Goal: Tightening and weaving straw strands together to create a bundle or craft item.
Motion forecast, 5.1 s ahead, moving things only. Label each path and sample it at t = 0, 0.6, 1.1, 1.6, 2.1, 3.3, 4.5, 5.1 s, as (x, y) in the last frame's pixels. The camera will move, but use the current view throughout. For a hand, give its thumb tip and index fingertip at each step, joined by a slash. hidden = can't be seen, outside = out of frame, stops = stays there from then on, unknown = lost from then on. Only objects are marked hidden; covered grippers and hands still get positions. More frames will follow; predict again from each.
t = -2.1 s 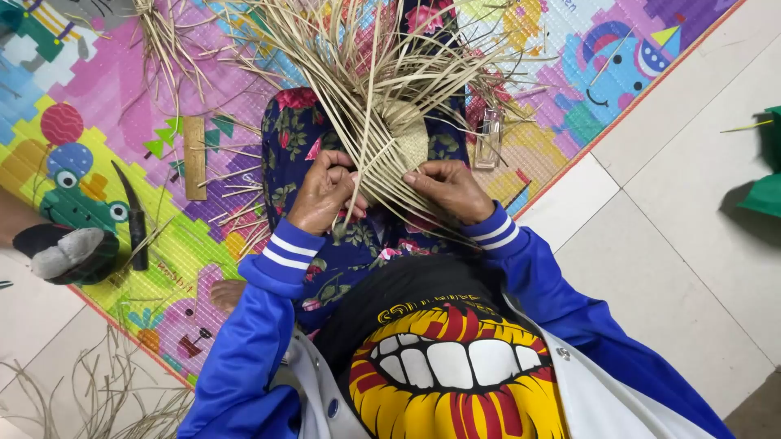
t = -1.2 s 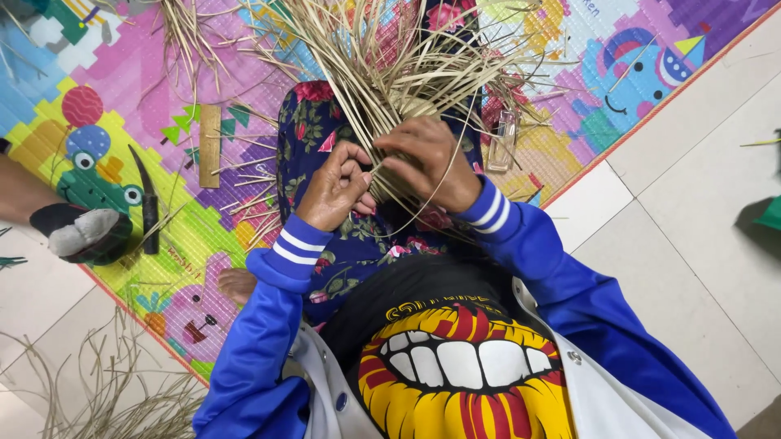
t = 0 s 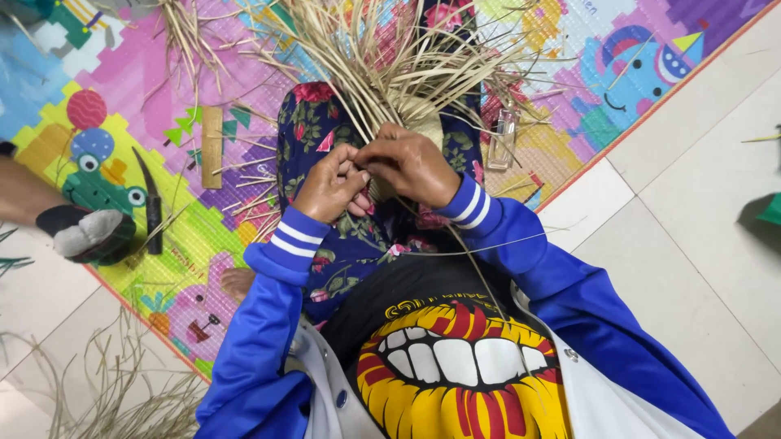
left hand: (363, 178)/(366, 165) (211, 106)/(204, 108) (268, 266)/(278, 262) (288, 234)/(289, 232) (365, 169)/(362, 159) (379, 174)/(371, 161) (386, 166)/(368, 130) (374, 163)/(365, 110)
right hand: (367, 169)/(360, 161) (376, 173)/(376, 169) (379, 173)/(380, 168) (375, 177)/(374, 175) (437, 175)/(432, 163) (371, 159)/(377, 129) (382, 142)/(380, 135) (390, 150)/(384, 134)

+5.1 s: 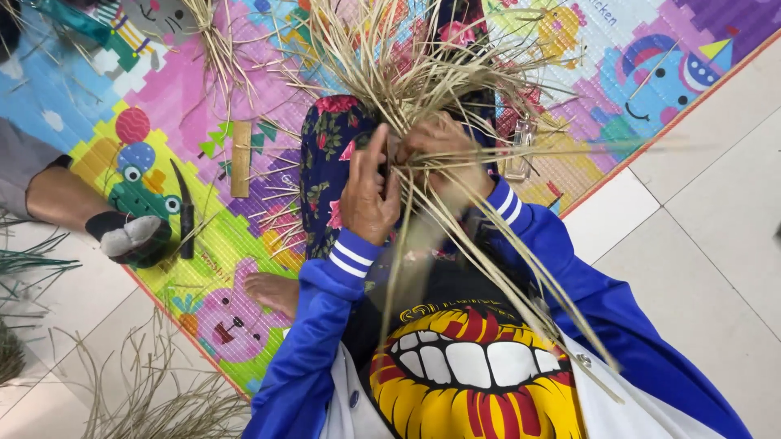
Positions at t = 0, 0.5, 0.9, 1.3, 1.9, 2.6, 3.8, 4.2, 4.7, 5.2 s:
left hand: (391, 176)/(381, 127) (396, 172)/(383, 150) (391, 174)/(389, 167) (393, 171)/(394, 170) (394, 170)/(388, 166) (396, 175)/(398, 167) (403, 173)/(402, 164) (405, 166)/(395, 157) (402, 176)/(392, 149) (404, 164)/(404, 159)
right hand: (406, 164)/(401, 149) (403, 175)/(407, 158) (397, 172)/(396, 162) (398, 172)/(400, 166) (408, 191)/(408, 180) (412, 177)/(413, 163) (415, 168)/(415, 156) (416, 182)/(419, 173) (398, 159)/(401, 149) (414, 168)/(411, 158)

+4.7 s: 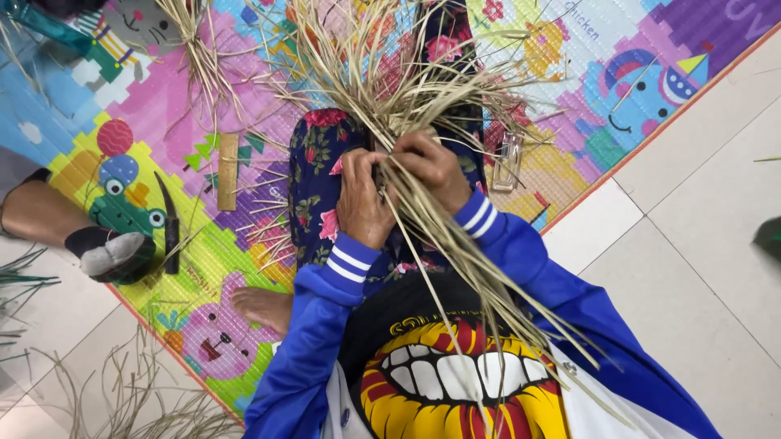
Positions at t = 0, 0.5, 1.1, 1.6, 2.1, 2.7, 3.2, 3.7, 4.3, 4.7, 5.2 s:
left hand: (392, 186)/(382, 159) (394, 174)/(395, 169) (395, 172)/(376, 144) (400, 170)/(388, 155) (405, 169)/(401, 147) (396, 171)/(389, 165) (401, 167)/(391, 163) (401, 178)/(396, 169) (410, 170)/(399, 157) (411, 168)/(398, 156) (392, 174)/(396, 152)
right hand: (388, 169)/(391, 159) (404, 178)/(402, 168) (391, 159)/(393, 156) (404, 160)/(395, 141) (426, 157)/(420, 146) (404, 172)/(401, 158) (411, 178)/(413, 175) (411, 166)/(417, 160) (413, 179)/(418, 162) (417, 184)/(422, 178) (423, 146)/(426, 145)

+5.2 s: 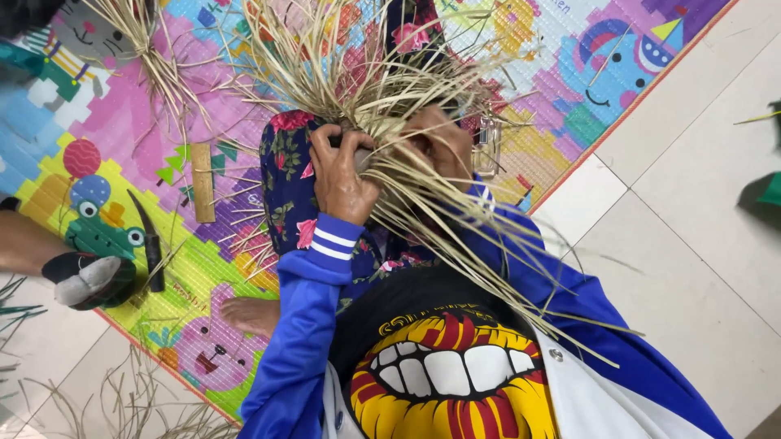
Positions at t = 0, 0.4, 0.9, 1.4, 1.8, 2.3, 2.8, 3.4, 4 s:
left hand: (368, 169)/(368, 147) (353, 93)/(336, 94) (384, 154)/(335, 121) (383, 151)/(362, 152) (391, 151)/(370, 138) (377, 142)/(363, 143) (386, 154)/(341, 117) (368, 143)/(341, 117) (353, 180)/(343, 168)
right hand: (396, 137)/(399, 136) (410, 243)/(415, 251) (410, 159)/(408, 144) (393, 149)/(394, 152) (385, 164)/(396, 154) (393, 150)/(395, 156) (394, 144)/(401, 146) (326, 229)/(336, 225) (317, 291)/(309, 279)

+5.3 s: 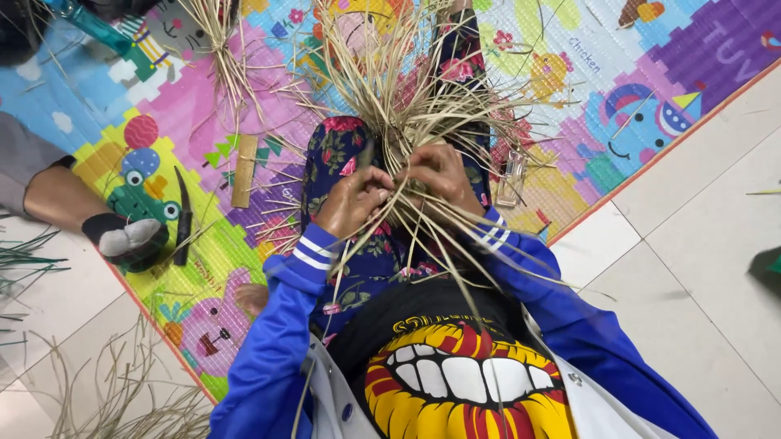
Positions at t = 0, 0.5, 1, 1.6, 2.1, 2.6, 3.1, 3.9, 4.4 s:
partly woven straw basket: (409, 159) (416, 163) (413, 162) (417, 169) (421, 167) (420, 160) (418, 160) (420, 155) (425, 152)
left hand: (386, 192)/(392, 182) (383, 195)/(394, 188) (383, 197)/(393, 188) (385, 198)/(395, 190) (388, 198)/(393, 186) (383, 200)/(386, 185) (293, 133)/(304, 127) (294, 267)/(299, 271) (299, 225)/(301, 219)
right hand: (398, 183)/(400, 176) (414, 237)/(431, 184) (407, 205)/(407, 176) (478, 158)/(499, 121) (427, 203)/(427, 174) (396, 204)/(386, 196) stops

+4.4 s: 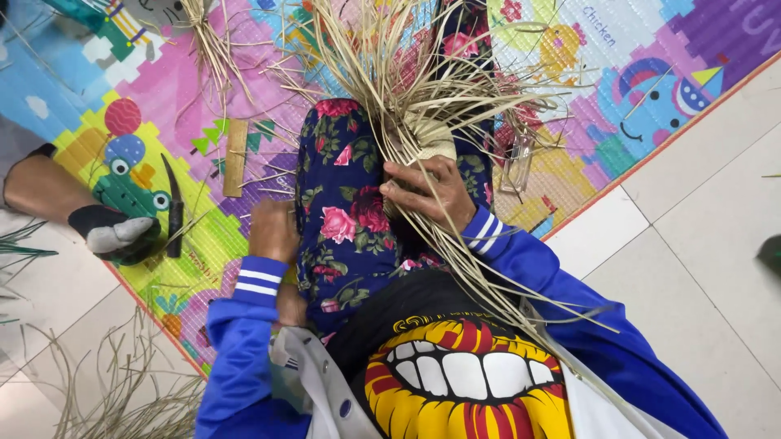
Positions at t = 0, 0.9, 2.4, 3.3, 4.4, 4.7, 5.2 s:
left hand: (289, 216)/(291, 209) (391, 183)/(386, 161) (395, 181)/(392, 175) (394, 186)/(402, 176) (402, 186)/(406, 174) (394, 186)/(402, 170) (403, 178)/(396, 160)
right hand: (394, 196)/(383, 189) (399, 181)/(395, 184) (408, 198)/(410, 191) (421, 188)/(411, 175) (422, 189)/(412, 176) (423, 192)/(418, 184) (415, 165)/(404, 151)

